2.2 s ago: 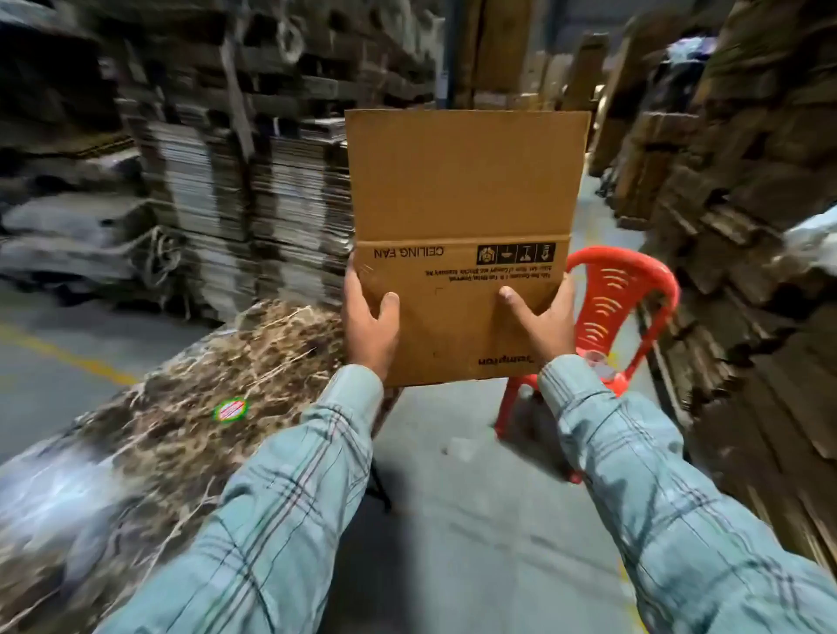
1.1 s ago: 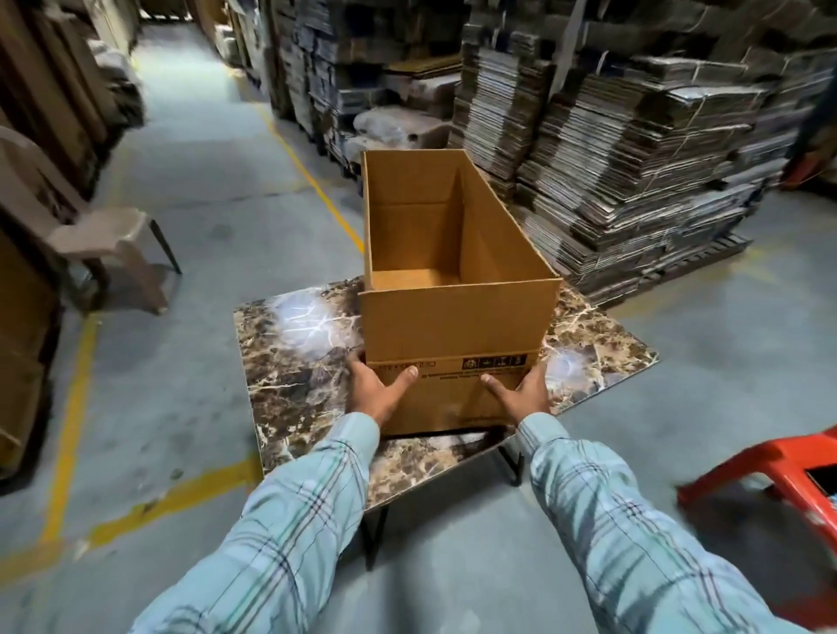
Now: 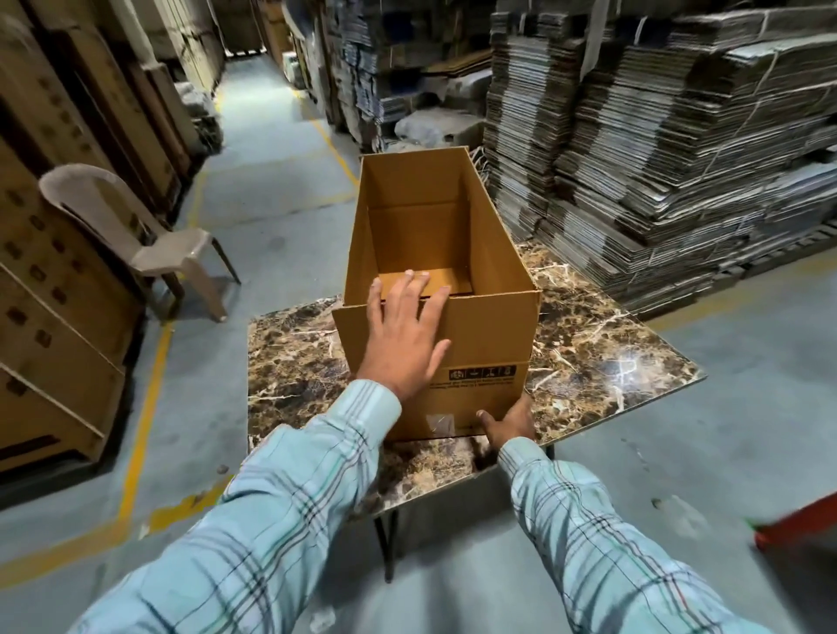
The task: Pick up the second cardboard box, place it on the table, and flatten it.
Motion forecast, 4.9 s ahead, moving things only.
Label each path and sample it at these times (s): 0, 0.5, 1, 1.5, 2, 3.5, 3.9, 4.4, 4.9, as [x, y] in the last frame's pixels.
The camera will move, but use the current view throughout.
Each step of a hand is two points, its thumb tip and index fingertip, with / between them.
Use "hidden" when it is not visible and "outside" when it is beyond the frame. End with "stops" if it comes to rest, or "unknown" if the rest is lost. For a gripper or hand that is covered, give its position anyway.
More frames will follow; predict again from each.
brown Crompton ceiling fan cardboard box: [435, 298] [435, 299] [415, 282] [401, 266] [363, 326] [365, 327] [402, 311] [420, 320] [407, 325]
left hand: [442, 339]/[439, 287] [452, 314]/[458, 289] [398, 272]/[395, 259] [319, 302]/[300, 311] [329, 414]/[342, 427] [309, 309]/[281, 301] [322, 290]/[318, 298] [426, 332]/[412, 276] [409, 333]/[393, 280]
right hand: [478, 415]/[513, 395] [476, 416]/[511, 396] [469, 387]/[527, 388] [494, 242]/[511, 237] [416, 291]/[437, 268] [391, 362]/[406, 308] [435, 326]/[439, 270] [459, 340]/[462, 283] [425, 290]/[420, 280]

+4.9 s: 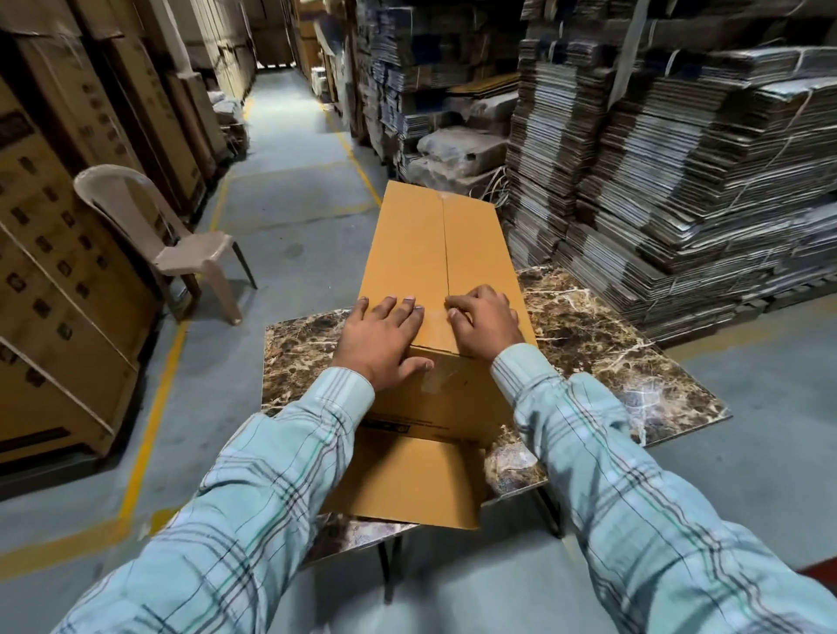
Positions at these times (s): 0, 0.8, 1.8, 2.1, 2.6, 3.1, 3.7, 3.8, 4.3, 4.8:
brown Crompton ceiling fan cardboard box: [432, 346] [397, 365] [395, 372] [399, 375] [440, 337] [434, 333] [423, 307] [427, 305] [440, 291] [447, 281]
left hand: [434, 355]/[421, 301] [384, 385]/[366, 337] [379, 387]/[363, 341] [381, 385]/[345, 340] [432, 398]/[421, 391] [353, 373]/[368, 371] [342, 262]/[325, 260] [340, 255]/[319, 257] [346, 242]/[327, 240] [331, 245]/[309, 243]
right hand: [452, 312]/[447, 301] [394, 334]/[391, 338] [415, 382]/[419, 382] [419, 342]/[420, 346] [397, 340]/[411, 346] [389, 369]/[407, 322] [455, 356]/[445, 304] [458, 353]/[448, 300] [467, 336]/[456, 284] [401, 300]/[385, 265]

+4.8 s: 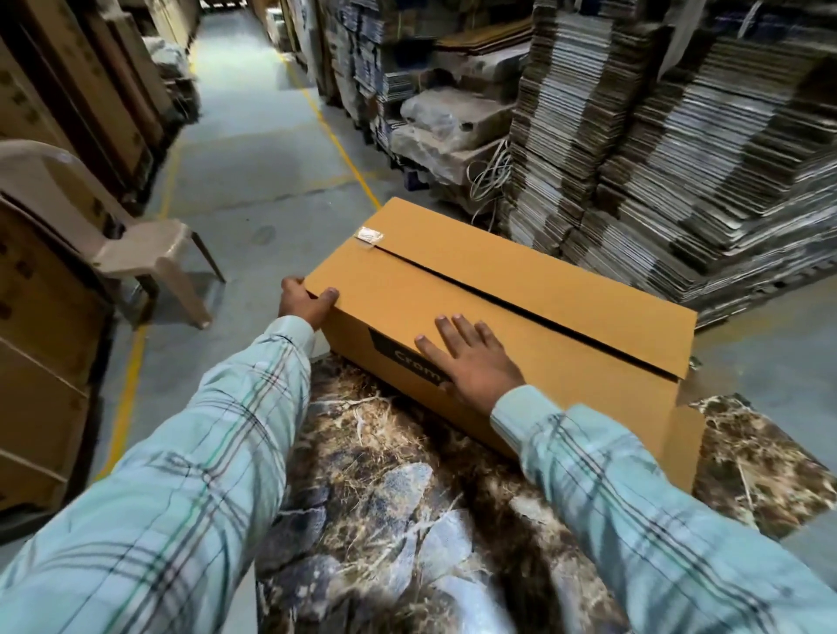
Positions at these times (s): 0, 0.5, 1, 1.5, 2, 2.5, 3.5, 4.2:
brown Crompton ceiling fan cardboard box: [504, 342] [513, 351] [501, 398] [503, 405] [496, 421] [486, 449] [492, 455] [532, 466]
left hand: [334, 289]/[302, 284] [313, 303]/[291, 313] [474, 487]/[451, 508] [399, 383]/[408, 354] [383, 386]/[407, 370] [407, 408]/[411, 376] [369, 406]/[383, 376] [418, 426]/[412, 445]
right hand: [444, 377]/[420, 328] [438, 376]/[408, 312] [446, 402]/[461, 394] [450, 410]/[450, 411] [448, 421]/[451, 421] [398, 532]/[404, 524] [471, 473]/[491, 413] [731, 474]/outside

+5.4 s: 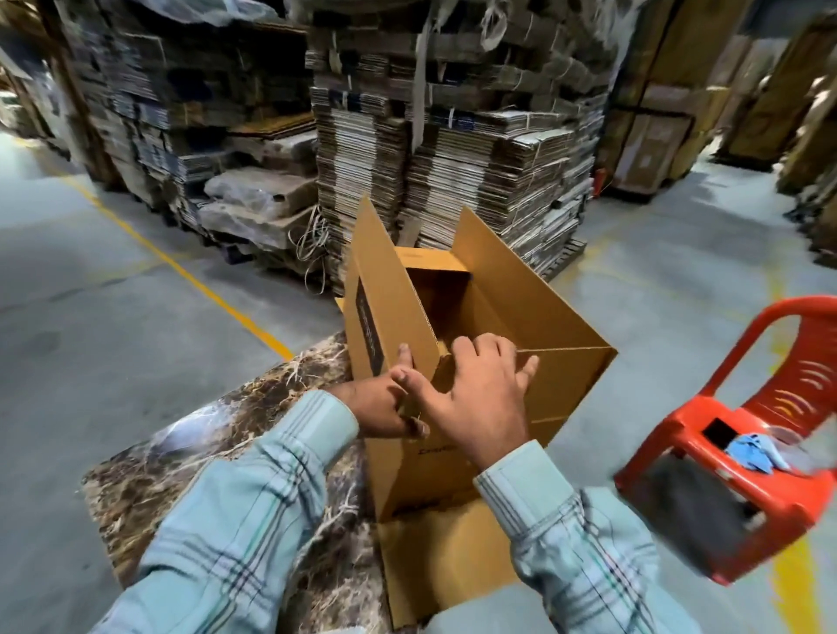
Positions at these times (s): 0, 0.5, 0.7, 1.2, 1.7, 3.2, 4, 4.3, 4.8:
brown Crompton ceiling fan cardboard box: [458, 386] [461, 342] [410, 326] [407, 354] [437, 360] [447, 373] [438, 348] [414, 338] [430, 368]
left hand: [425, 428]/[403, 367] [446, 335]/[440, 309] [488, 317]/[480, 300] [337, 349]/[321, 332] [345, 332]/[355, 335] [233, 383]/[241, 391] [369, 288]/[333, 284] [343, 249]/[292, 216] [340, 237]/[300, 238]
right hand: [405, 361]/[444, 352] [497, 372]/[513, 366] [546, 343]/[527, 302] [561, 329]/[554, 316] [389, 380]/[404, 349] [429, 352]/[455, 350] [458, 312]/[464, 306] [462, 267]/[465, 259] [456, 252]/[463, 207]

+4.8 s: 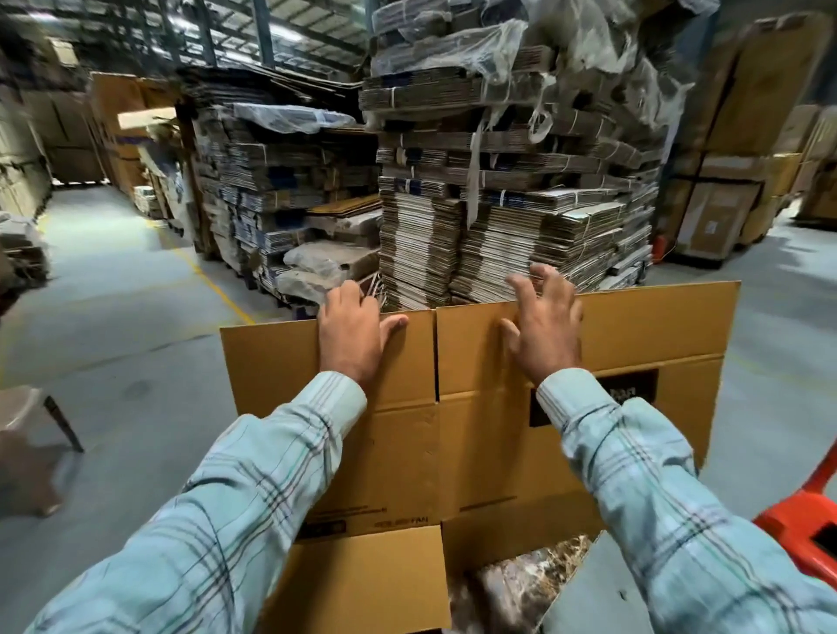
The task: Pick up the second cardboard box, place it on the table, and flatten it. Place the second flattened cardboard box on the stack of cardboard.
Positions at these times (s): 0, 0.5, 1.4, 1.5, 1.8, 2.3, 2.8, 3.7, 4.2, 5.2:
brown Crompton ceiling fan cardboard box: [477, 431] [492, 428] [517, 415] [518, 409] [555, 466] [707, 519] outside hidden hidden hidden
left hand: [401, 310]/[367, 310] [330, 333]/[297, 302] [441, 447]/[437, 445] [466, 441]/[460, 458] [508, 478]/[503, 520] [664, 556]/[675, 541] outside unknown
right hand: [503, 324]/[509, 285] [411, 327]/[413, 312] [494, 393]/[509, 359] [460, 471]/[488, 426] [531, 515]/[527, 480] [791, 627]/[734, 563] unknown

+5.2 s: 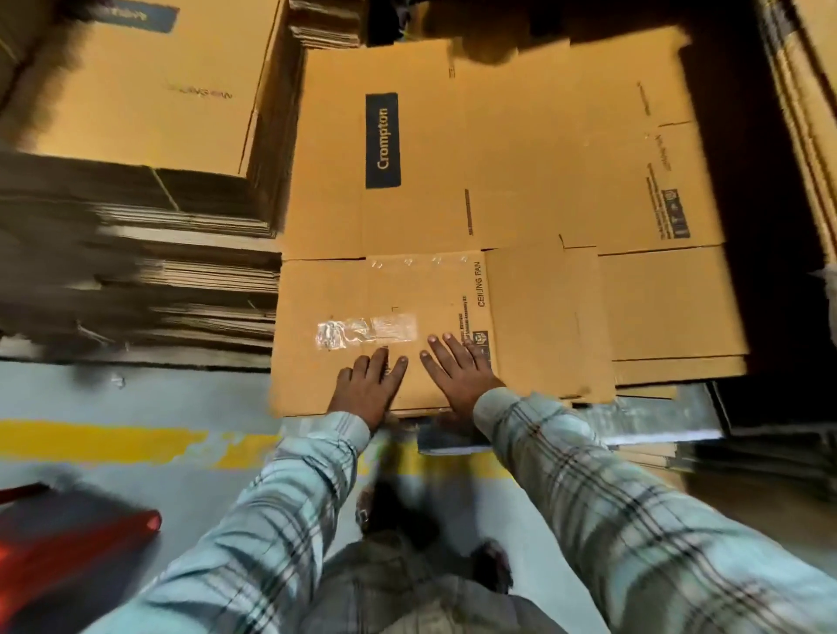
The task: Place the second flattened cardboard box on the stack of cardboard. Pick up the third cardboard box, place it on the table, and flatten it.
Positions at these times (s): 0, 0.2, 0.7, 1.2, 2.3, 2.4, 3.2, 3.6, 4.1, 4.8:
brown Crompton ceiling fan cardboard box: [432, 235] [436, 240] [455, 224] stops
left hand: [377, 441]/[388, 377] [406, 410]/[400, 357] [660, 225]/[681, 137] outside unknown
right hand: [439, 408]/[428, 350] [424, 408]/[425, 349] [737, 239]/[812, 157] outside unknown

